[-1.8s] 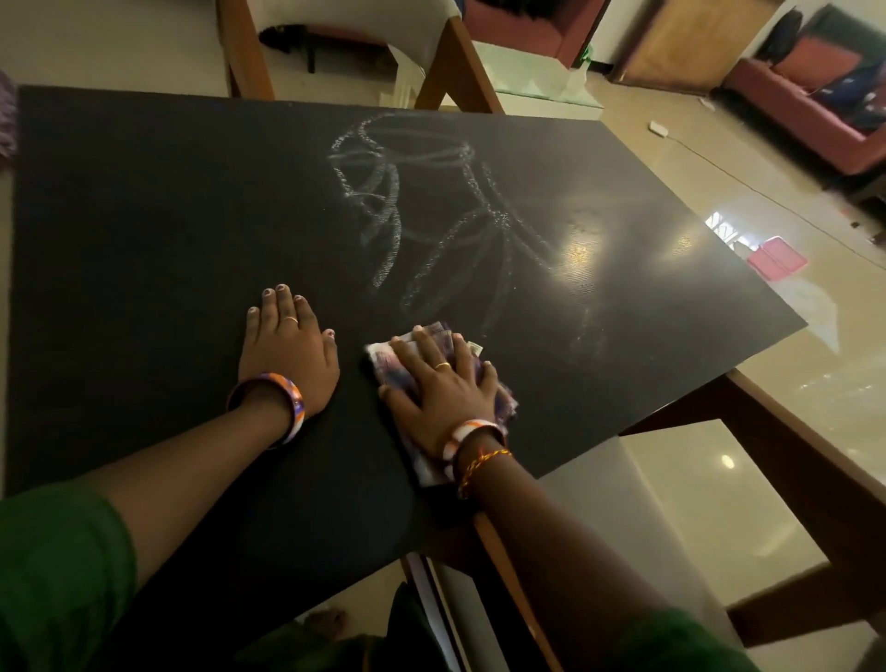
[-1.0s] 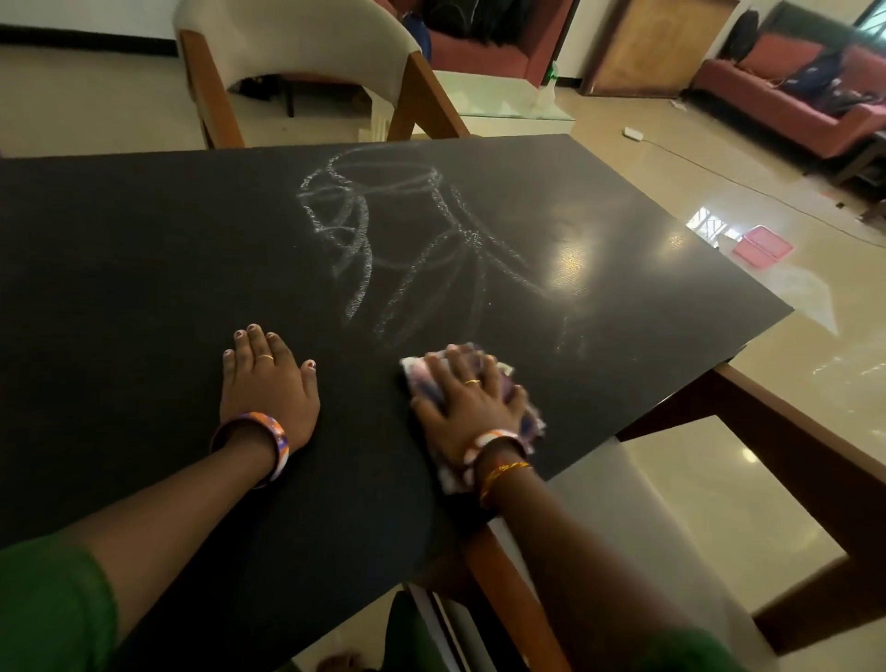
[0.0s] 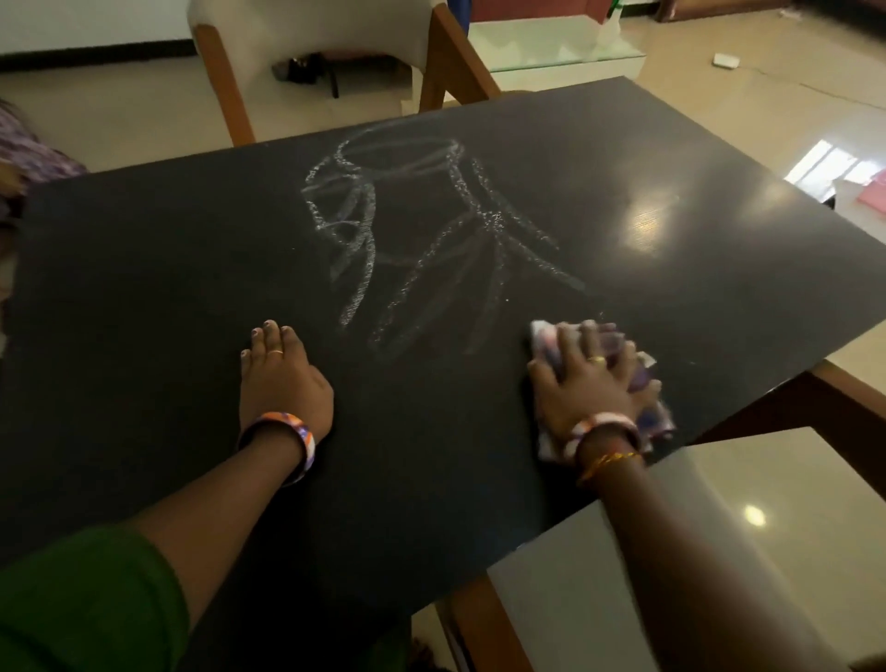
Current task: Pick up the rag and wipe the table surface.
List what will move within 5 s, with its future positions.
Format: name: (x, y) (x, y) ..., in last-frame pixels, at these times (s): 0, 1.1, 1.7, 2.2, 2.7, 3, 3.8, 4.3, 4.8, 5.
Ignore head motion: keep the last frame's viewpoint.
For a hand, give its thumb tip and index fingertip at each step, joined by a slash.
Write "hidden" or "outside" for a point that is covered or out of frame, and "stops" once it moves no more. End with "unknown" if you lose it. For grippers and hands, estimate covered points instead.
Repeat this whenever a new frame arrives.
folded purple and white patterned rag: (597, 389) (682, 379) (616, 373) (506, 384) (453, 404) (587, 384) (643, 409) (644, 380) (419, 384) (554, 360)
right hand: (541, 354)/(568, 316) (622, 340)/(650, 315) (560, 339)/(574, 309) (448, 359)/(465, 317) (389, 383)/(407, 337) (530, 348)/(555, 317) (596, 361)/(627, 339) (603, 343)/(619, 320) (360, 368)/(368, 328) (501, 328)/(516, 299)

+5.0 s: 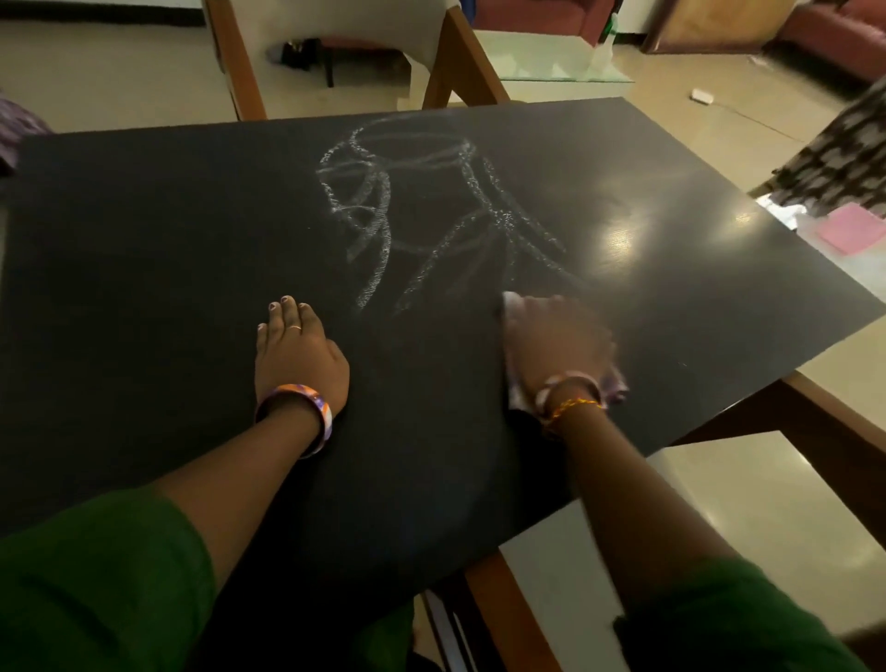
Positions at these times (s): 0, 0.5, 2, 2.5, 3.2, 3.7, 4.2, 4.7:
folded purple and white patterned rag: (561, 355) (462, 379) (539, 342) (381, 349) (394, 341) (442, 330) (435, 325) (232, 336)
left hand: (317, 333)/(294, 297) (320, 332)/(293, 297) (259, 313)/(228, 284) (251, 313)/(226, 285) (237, 313)/(219, 285) (196, 322)/(204, 296) (60, 340)/(59, 312) (60, 339)/(53, 307)
right hand: (513, 321)/(527, 295) (434, 350)/(441, 312) (489, 313)/(511, 287) (347, 323)/(363, 285) (336, 317)/(353, 280) (370, 305)/(397, 272) (378, 305)/(400, 272) (163, 323)/(182, 278)

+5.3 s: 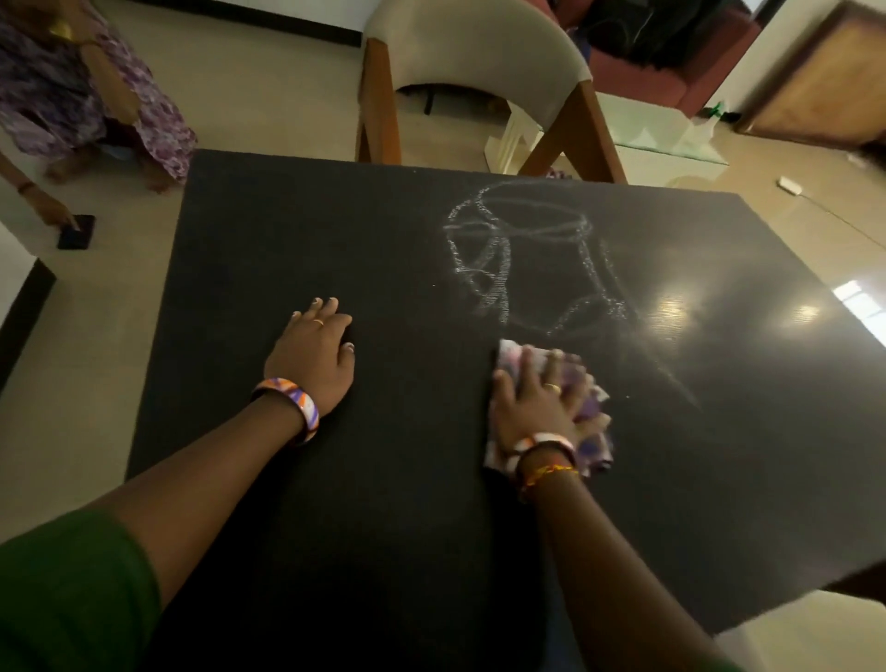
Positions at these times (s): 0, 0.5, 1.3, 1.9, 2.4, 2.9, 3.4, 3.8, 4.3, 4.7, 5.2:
folded purple and white patterned rag: (547, 409) (671, 422) (616, 399) (644, 403) (557, 370) (483, 384) (718, 433) (554, 385) (707, 381) (673, 383) (584, 366)
left hand: (349, 331)/(349, 300) (387, 312)/(386, 286) (390, 314)/(387, 288) (387, 313)/(385, 289) (386, 315)/(384, 291) (386, 315)/(383, 291) (388, 316)/(384, 290) (389, 325)/(382, 293) (405, 321)/(385, 290) stops
right hand: (487, 372)/(512, 341) (631, 376)/(656, 362) (575, 355)/(601, 339) (612, 357)/(641, 345) (531, 342)/(550, 317) (439, 356)/(456, 319) (679, 382)/(708, 376) (527, 351)/(544, 320) (671, 338)/(694, 327) (631, 352)/(641, 326) (565, 336)/(577, 307)

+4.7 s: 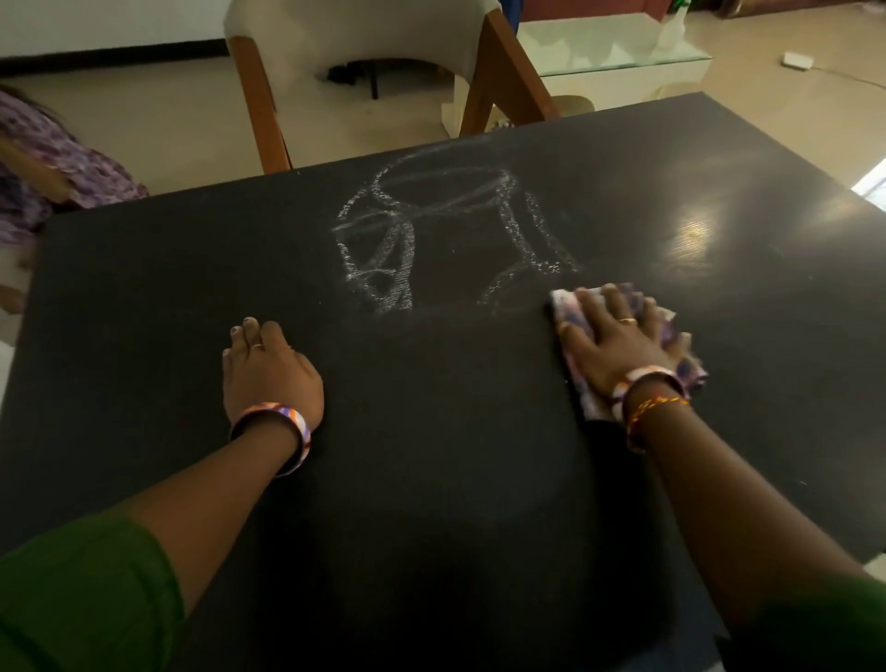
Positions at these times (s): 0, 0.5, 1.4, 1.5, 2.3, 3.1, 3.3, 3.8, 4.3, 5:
folded purple and white patterned rag: (624, 349) (514, 353) (713, 456) (744, 476) (699, 455) (537, 342) (389, 326) (493, 348) (487, 318) (498, 322)
left hand: (287, 351)/(264, 324) (288, 349)/(265, 322) (288, 350)/(265, 328) (288, 350)/(265, 328) (290, 353)/(269, 331) (258, 314)/(250, 289) (255, 310)/(248, 283) (255, 315)/(246, 277) stops
right hand: (566, 323)/(579, 287) (480, 325)/(495, 285) (648, 404)/(682, 372) (674, 414)/(714, 389) (626, 400)/(666, 369) (478, 303)/(510, 273) (323, 310)/(347, 272) (446, 306)/(483, 280) (442, 287)/(471, 260) (452, 284)/(478, 257)

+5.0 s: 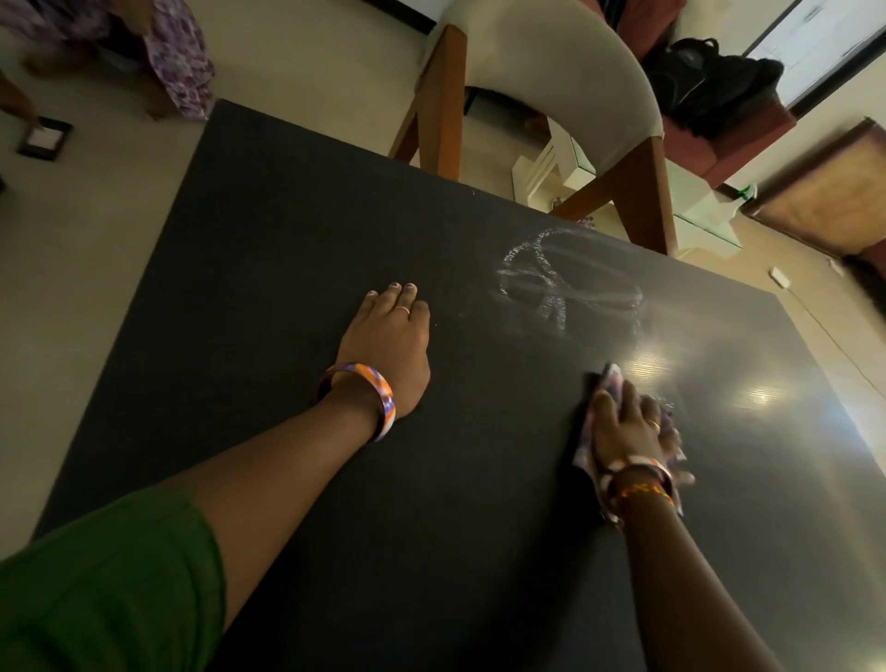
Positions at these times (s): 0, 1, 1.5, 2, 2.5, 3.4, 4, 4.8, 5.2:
folded purple and white patterned rag: (627, 442) (483, 324) (627, 453) (631, 451) (580, 471) (720, 493) (726, 442) (667, 435) (693, 381)
left hand: (423, 332)/(424, 281) (424, 326)/(414, 274) (420, 331)/(413, 275) (416, 327)/(409, 274) (414, 334)/(408, 285) (572, 383)/(568, 365) stops
right hand: (603, 387)/(623, 369) (442, 285)/(469, 263) (596, 391)/(624, 376) (597, 404)/(620, 379) (532, 426)/(552, 388) (685, 447)/(684, 413) (698, 401)/(707, 382) (634, 408)/(633, 365) (668, 338)/(672, 325)

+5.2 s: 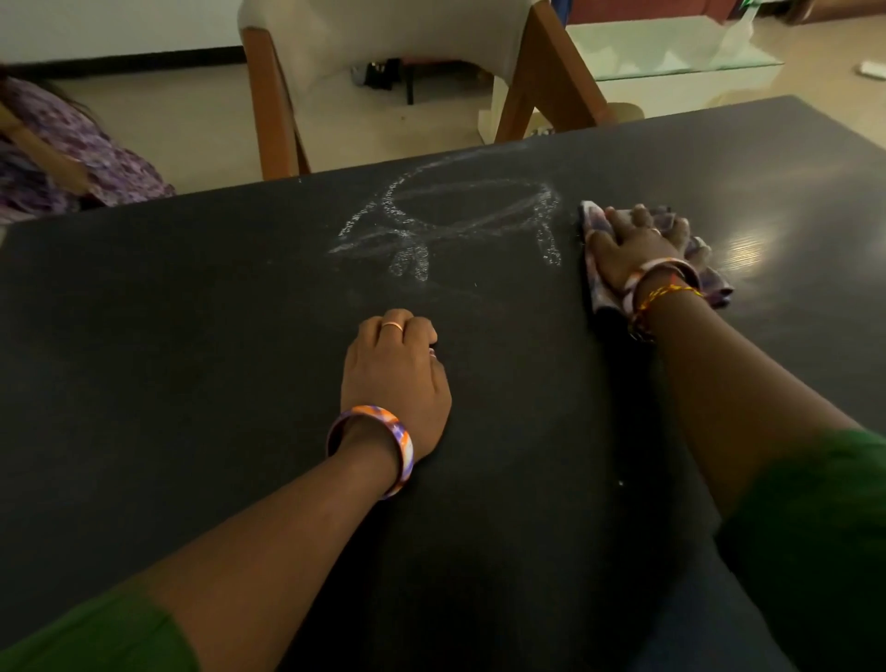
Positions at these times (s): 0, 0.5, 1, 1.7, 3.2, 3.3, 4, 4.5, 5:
folded purple and white patterned rag: (651, 265) (651, 277) (707, 360) (466, 369) (249, 388) (251, 388) (281, 257) (279, 256) (192, 245)
left hand: (429, 346)/(429, 325) (428, 346)/(430, 324) (428, 345)/(431, 322) (185, 349)/(203, 306) (115, 333)/(166, 294) (123, 297)/(171, 274) (322, 168)/(327, 181) (320, 171)/(325, 191) (312, 174)/(299, 174)
right hand: (585, 229)/(600, 209) (584, 247)/(595, 218) (639, 313)/(657, 280) (385, 320)/(432, 287) (237, 319)/(302, 304) (245, 319)/(310, 307) (278, 203)/(328, 195) (304, 201)/(349, 206) (243, 207)/(281, 232)

